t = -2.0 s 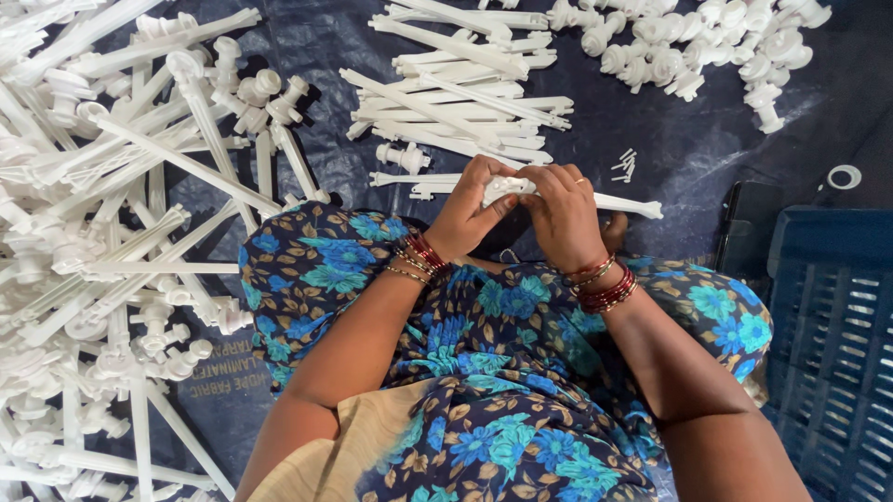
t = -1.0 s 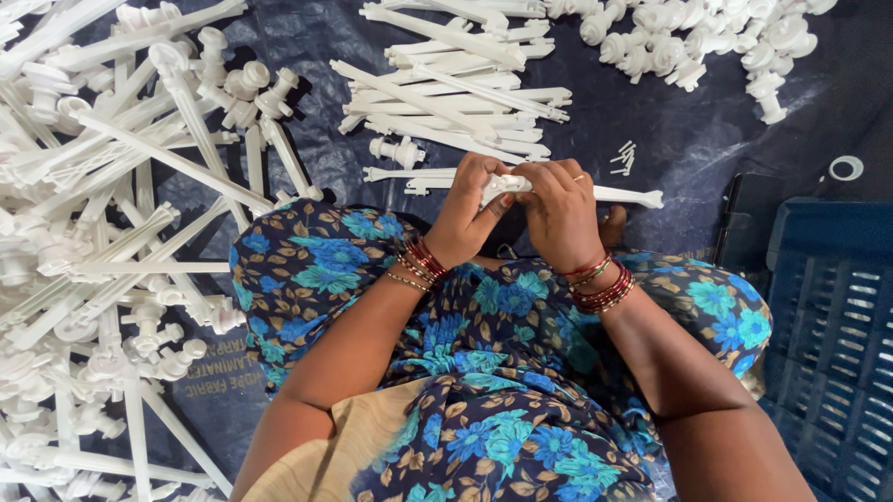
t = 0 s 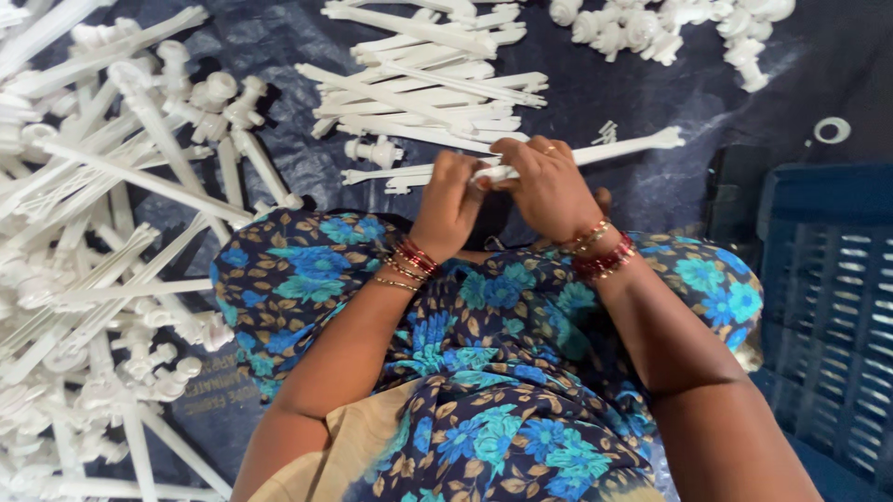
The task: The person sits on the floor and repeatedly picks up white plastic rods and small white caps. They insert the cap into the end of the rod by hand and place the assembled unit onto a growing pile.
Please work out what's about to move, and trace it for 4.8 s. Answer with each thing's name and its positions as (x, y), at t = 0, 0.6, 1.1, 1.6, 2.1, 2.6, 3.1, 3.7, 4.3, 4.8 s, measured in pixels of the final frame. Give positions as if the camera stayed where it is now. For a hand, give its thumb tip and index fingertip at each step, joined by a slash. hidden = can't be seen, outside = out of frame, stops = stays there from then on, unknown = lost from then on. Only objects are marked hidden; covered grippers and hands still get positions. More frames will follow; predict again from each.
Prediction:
white plastic rod: (589, 153) (515, 68) (534, 51) (535, 54) (528, 86) (541, 125) (539, 181) (547, 190) hidden hidden
white plastic cap: (486, 174) (441, 182) (444, 186) (443, 187) (438, 170) (438, 162) (447, 177) (454, 178) hidden hidden
white plastic rod: (412, 28) (412, 28) (412, 28) (412, 28) (412, 28) (412, 28) (412, 28) (412, 28) (412, 28) outside
left hand: (484, 180)/(481, 163) (428, 146)/(438, 146) (434, 153)/(439, 156) (433, 156)/(438, 161) (434, 164)/(441, 168) (443, 154)/(439, 159) (437, 162)/(436, 164) (475, 185)/(445, 160) (343, 130)/(291, 121) (392, 141)/(384, 132)
right hand: (498, 180)/(490, 150) (601, 132)/(598, 130) (478, 162)/(478, 152) (449, 173)/(452, 166) (460, 170)/(461, 173) (454, 185)/(467, 156) (448, 202)/(459, 163) (459, 179)/(472, 166) (528, 49)/(536, 35) outside

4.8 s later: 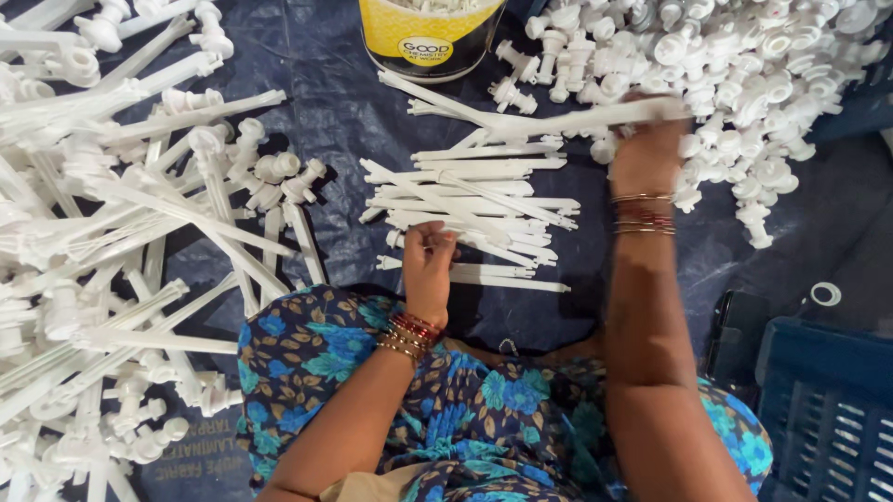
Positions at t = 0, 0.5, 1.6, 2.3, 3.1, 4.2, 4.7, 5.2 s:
white plastic rod: (593, 119) hidden (673, 380) (648, 343) (660, 331) (675, 310) (586, 206) (581, 224)
white plastic cap: hidden hidden (500, 257) (521, 287) (529, 289) (534, 287) (480, 268) (492, 248)
left hand: (450, 236)/(443, 227) (467, 227)/(460, 219) (520, 276)/(516, 251) (538, 296)/(539, 275) (533, 300)/(531, 279) (526, 290)/(532, 272) (482, 246)/(482, 237) (495, 226)/(494, 233)
right hand: (664, 107)/(648, 101) (576, 140)/(567, 123) (571, 296)/(568, 270) (554, 299)/(554, 278) (556, 298)/(552, 277) (549, 295)/(544, 276) (637, 256)/(646, 243) (628, 241)/(633, 242)

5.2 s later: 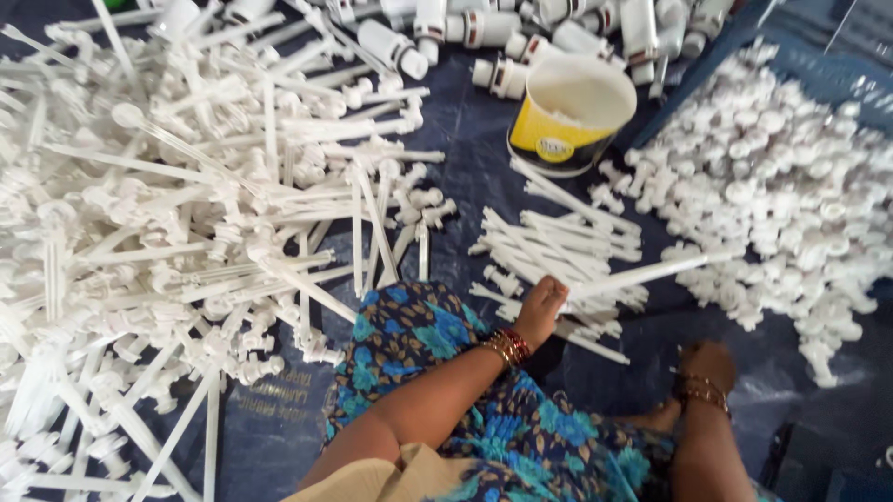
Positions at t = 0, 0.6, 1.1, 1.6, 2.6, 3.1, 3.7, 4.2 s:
white plastic rod: (649, 272) (659, 270) (679, 279) (679, 281) (662, 371) (655, 380) (391, 208) (373, 197)
white plastic cap: (561, 304) (560, 324) (563, 329) (570, 326) (574, 324) (576, 323) (458, 240) (428, 215)
white plastic rod: (585, 269) (585, 269) (585, 269) (585, 269) (585, 269) (585, 269) (597, 256) (606, 247)
left hand: (568, 285)/(565, 292) (562, 295)/(562, 306) (563, 307)/(566, 311) (572, 310)/(577, 311) (587, 320)/(581, 318) (601, 340)/(586, 314) (483, 269)/(447, 254) (532, 283)/(522, 270)
right hand: (689, 339)/(694, 342) (605, 326)/(606, 319) (585, 320)/(593, 313) (584, 328)/(586, 329) (577, 341)/(595, 316) (588, 342)/(588, 320) (674, 332)/(696, 324) (664, 280)/(661, 276)

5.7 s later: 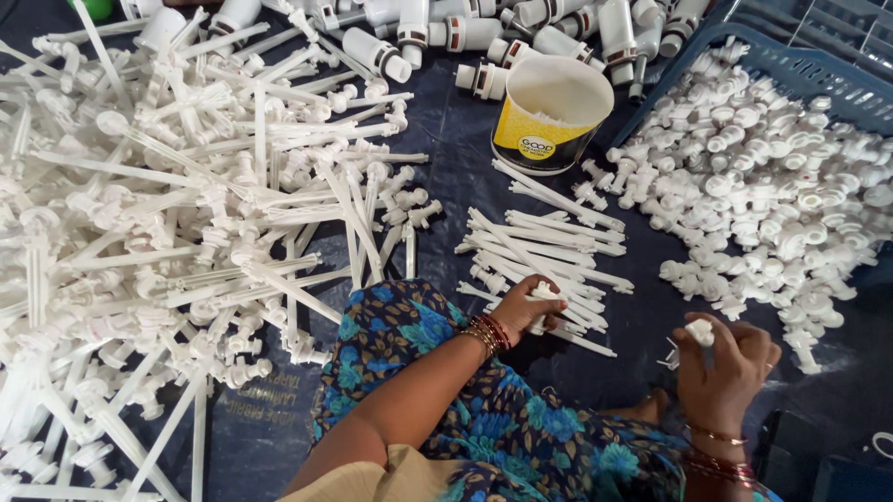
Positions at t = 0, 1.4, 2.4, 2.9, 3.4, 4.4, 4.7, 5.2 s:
white plastic rod: (684, 343) (651, 368) (652, 350) (656, 349) (666, 327) (632, 261) (641, 268) (640, 272)
white plastic cap: (544, 294) (566, 329) (570, 331) (569, 335) (566, 326) (540, 326) (541, 328) (549, 317)
left hand: (563, 302)/(556, 290) (579, 348)/(578, 320) (580, 341)/(578, 322) (576, 343)/(575, 325) (577, 325)/(570, 315) (539, 297)/(549, 300) (543, 299)/(550, 303) (550, 304)/(550, 309)
right hand: (680, 334)/(698, 321) (596, 342)/(596, 324) (598, 343)/(590, 325) (596, 348)/(585, 326) (610, 337)/(617, 309) (577, 319)/(583, 310) (557, 312)/(564, 310) (557, 316)/(562, 319)

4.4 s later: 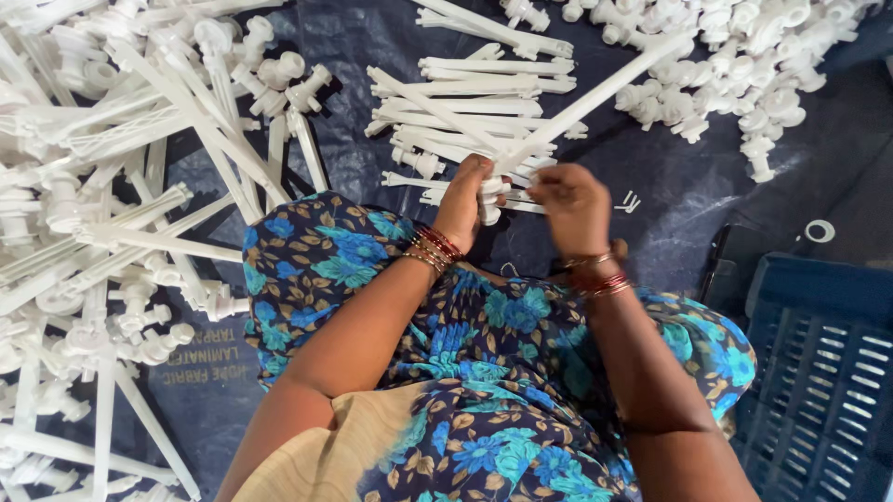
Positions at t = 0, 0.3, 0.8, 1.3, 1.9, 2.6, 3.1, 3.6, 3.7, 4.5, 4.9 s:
white plastic rod: (593, 98) (605, 105) (606, 112) (598, 95) (613, 169) (589, 210) (626, 210) hidden hidden hidden hidden
white plastic cap: (491, 199) (493, 201) (499, 187) (505, 175) (513, 183) (518, 170) (521, 160) hidden hidden hidden hidden
white plastic rod: (516, 124) (516, 124) (516, 124) (516, 124) (516, 124) (516, 124) (516, 124) (516, 124) (516, 124) (565, 106) (701, 207)
white plastic cap: hidden hidden hidden hidden hidden hidden hidden hidden hidden (478, 140) (491, 161)
left hand: (485, 165)/(497, 165) (490, 166)/(498, 169) (499, 172)/(499, 177) (505, 174)/(508, 164) (507, 176)/(510, 177) (513, 178)/(507, 180) (468, 155)/(461, 147) (458, 151)/(460, 157) (459, 152)/(463, 160) (497, 159)/(493, 144) (500, 161)/(511, 151)
right hand: (532, 185)/(538, 171) (509, 183)/(517, 178) (509, 186)/(515, 187) (514, 188)/(519, 189) (508, 210)/(530, 163) (514, 196)/(520, 185) (526, 166)/(546, 157) (609, 87)/(608, 78) (618, 96)/(616, 88) (619, 118)/(630, 97) (784, 168)/(760, 142)

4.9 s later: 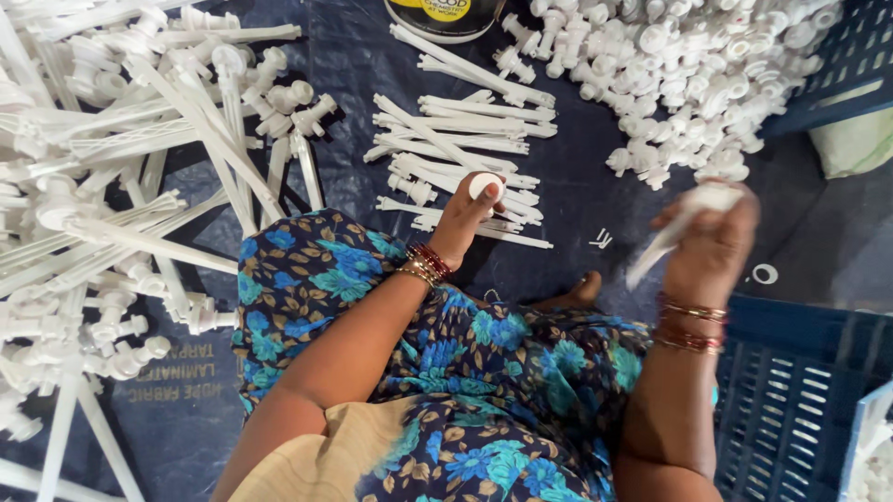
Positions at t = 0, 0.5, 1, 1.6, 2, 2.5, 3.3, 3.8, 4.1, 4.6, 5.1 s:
white plastic rod: (670, 237) (560, 229) (584, 234) (582, 231) (602, 225) (601, 208) (579, 152) (580, 158) (583, 160) (568, 167) (570, 168)
white plastic cap: (484, 188) (497, 217) (506, 219) (505, 218) (509, 222) (500, 210) (471, 220) (474, 221) (474, 221) (486, 209) (489, 197)
left hand: (494, 188)/(502, 181) (520, 236)/(508, 202) (521, 227)/(521, 203) (518, 223)/(518, 204) (517, 228)/(516, 207) (502, 208)/(505, 199) (467, 188)/(474, 190) (469, 196)/(476, 199) (472, 199)/(478, 200) (480, 196)/(489, 201) (492, 196)/(489, 192)
right hand: (739, 203)/(718, 181) (529, 228)/(531, 209) (529, 226)/(524, 207) (528, 226)/(522, 203) (529, 228)/(523, 209) (540, 222)/(559, 180) (592, 194)/(594, 190) (490, 205)/(496, 199) (489, 211)/(496, 208) stops

